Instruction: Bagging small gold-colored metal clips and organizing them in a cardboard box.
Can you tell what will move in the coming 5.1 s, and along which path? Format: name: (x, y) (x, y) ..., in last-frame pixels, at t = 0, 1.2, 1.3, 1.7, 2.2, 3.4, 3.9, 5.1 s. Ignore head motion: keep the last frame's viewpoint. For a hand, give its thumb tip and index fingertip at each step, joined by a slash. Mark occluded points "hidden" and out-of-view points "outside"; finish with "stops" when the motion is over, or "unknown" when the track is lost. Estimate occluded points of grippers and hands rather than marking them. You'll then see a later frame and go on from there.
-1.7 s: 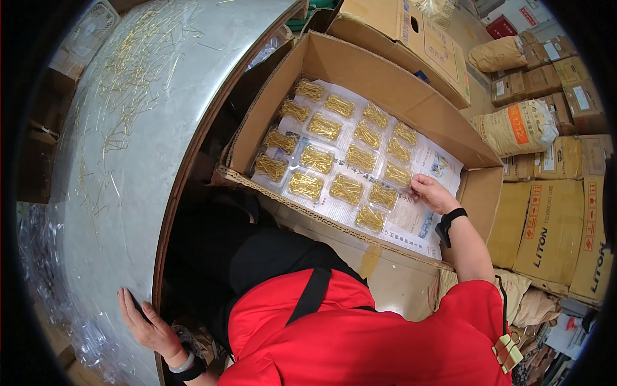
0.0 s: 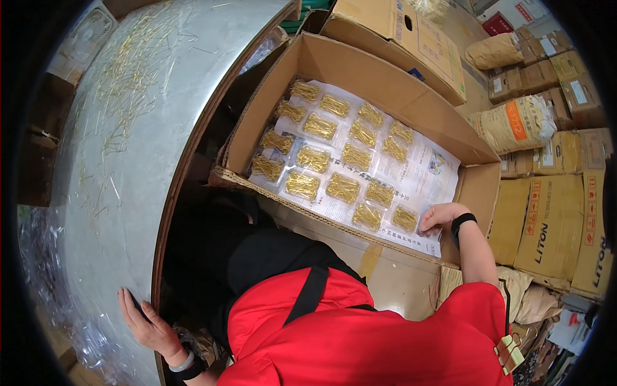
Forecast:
clear plastic tray of gold clips: (395, 150) (392, 146) (392, 146) (392, 146) (395, 150) (387, 168) stops
right hand: (422, 229)/(421, 231) (393, 149)/(400, 147) (393, 148)/(401, 147) (393, 149)/(402, 150) (413, 147)/(410, 156) (402, 172)/(401, 175) (398, 169)/(402, 154) (388, 175)/(393, 158)

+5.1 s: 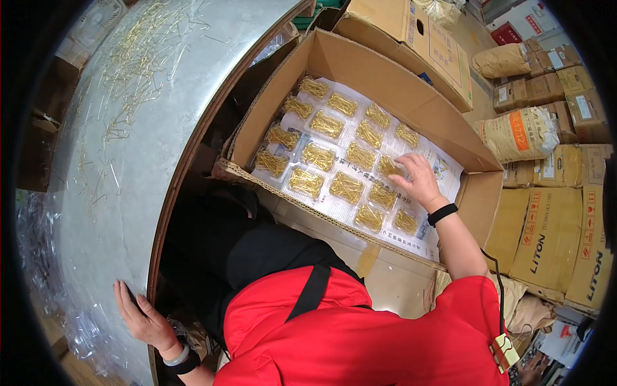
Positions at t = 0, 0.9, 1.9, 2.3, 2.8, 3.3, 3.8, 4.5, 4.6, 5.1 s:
clear plastic tray of gold clips: (405, 222) (405, 222) (405, 222) (405, 222) (405, 222) (405, 222) (426, 192) (429, 203) (431, 196) (411, 129)
clear plastic tray of gold clips: (407, 136) (407, 136) (402, 142) (400, 153) stops
right hand: (392, 178)/(397, 161) (393, 174)/(395, 160) (416, 151)/(413, 148) (411, 165)/(411, 162) (422, 175)/(422, 176) (419, 220)/(417, 221) (438, 193)/(436, 192) (439, 197)/(439, 197) (443, 191)/(442, 192) (427, 137)/(426, 136)

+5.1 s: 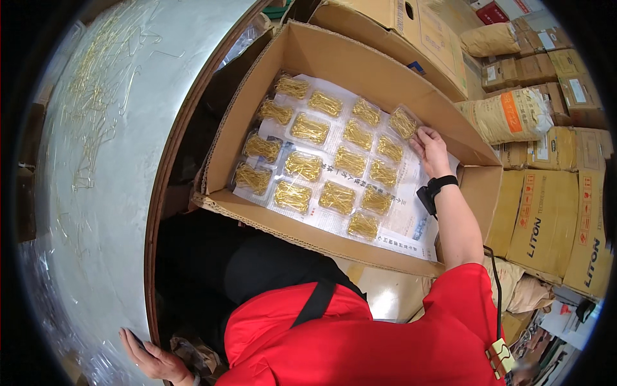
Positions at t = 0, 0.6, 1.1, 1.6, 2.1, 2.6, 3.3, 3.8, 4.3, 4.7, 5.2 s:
clear plastic tray of gold clips: (403, 124) (399, 128) (396, 127) (388, 126) (391, 127) (394, 129) (394, 129) (394, 129) (394, 129) (394, 129) hidden
clear plastic tray of gold clips: (337, 198) (337, 198) (337, 198) (337, 198) (337, 198) (337, 198) (333, 196) (335, 186) (336, 186) (336, 190) hidden
right hand: (419, 129)/(418, 128) (414, 126)/(413, 128) (413, 128)/(411, 116) (392, 123)/(387, 112) (377, 116)/(371, 105) (437, 135)/(436, 125) (343, 219)/(345, 209) (344, 207)/(349, 199) (344, 209)/(347, 197) (403, 115)/(403, 107) (107, 231)/(85, 221)

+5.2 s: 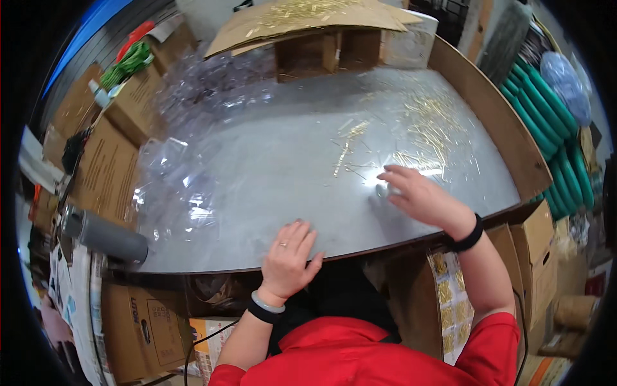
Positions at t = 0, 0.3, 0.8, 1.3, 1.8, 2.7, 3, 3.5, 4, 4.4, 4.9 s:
bunch of gold clips: (416, 162) (425, 157) (356, 210) (325, 214) (321, 210) (318, 212) (313, 210) (317, 212) (316, 219) (324, 219) (317, 221)
left hand: (318, 252)/(313, 233) (324, 255)/(315, 232) (326, 260)/(319, 233) (304, 255)/(293, 218) (307, 252)/(307, 230) (312, 250)/(297, 212) (322, 247)/(305, 209) (315, 244)/(314, 211) (316, 248)/(307, 207) (327, 248)/(316, 206) (318, 236)/(311, 205)
right hand: (392, 198)/(385, 174) (391, 181)/(404, 159) (344, 236)/(362, 195) (375, 207)/(369, 183) (353, 207)/(345, 197) (342, 242)/(343, 211) (354, 215)/(355, 205) (324, 211)/(324, 187) (336, 238)/(319, 205) (351, 233)/(341, 215) (320, 249)/(320, 200)

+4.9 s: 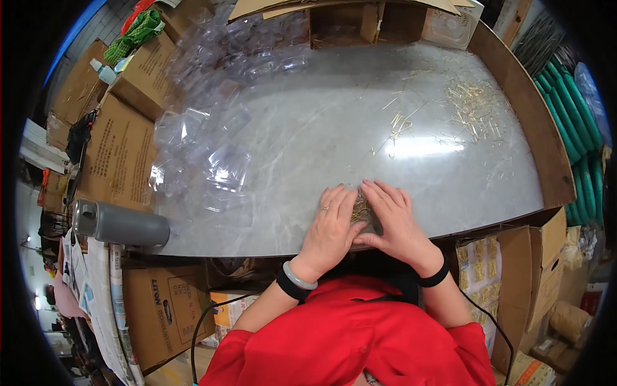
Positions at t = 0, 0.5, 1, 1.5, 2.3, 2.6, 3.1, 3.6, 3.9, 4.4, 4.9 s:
bunch of gold clips: (361, 208) (348, 217) (352, 213) (352, 220) (368, 223) (349, 221) hidden hidden hidden (341, 217) (345, 215)
clear plastic blister tray: (233, 212) (233, 212) (233, 212) (233, 212) (233, 212) (233, 212) (233, 212) (233, 212) (233, 212) (233, 212) (251, 239)
left hand: (356, 222)/(354, 190) (335, 240)/(323, 211) (339, 227)/(337, 198) (338, 229)/(341, 207) (357, 231)/(366, 199) (340, 232)/(351, 205) (328, 222)/(319, 186) (331, 220)/(320, 183) (335, 221)/(332, 187) (299, 229)/(293, 209) (254, 227)/(251, 234)
right hand: (358, 235)/(364, 186) (357, 231)/(356, 197) (361, 226)/(358, 194) (361, 234)/(352, 207) (365, 241)/(371, 196) (358, 237)/(361, 210) (324, 219)/(330, 189) (326, 220)/(331, 207) (339, 222)/(339, 213) (366, 222)/(355, 204) (367, 220)/(358, 203)

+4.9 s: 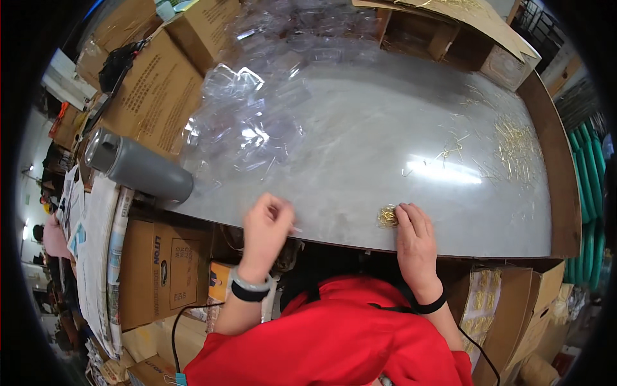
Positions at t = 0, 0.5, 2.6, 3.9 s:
clear plastic blister tray: (285, 218) (339, 267) (399, 216) (393, 223)
left hand: (291, 206)/(285, 213) (324, 270)/(326, 249) (386, 240)/(390, 206) (388, 249)/(387, 221)
right hand: (404, 226)/(401, 208) (394, 228)/(390, 209) (417, 234)/(421, 225) (457, 107)/(462, 99)

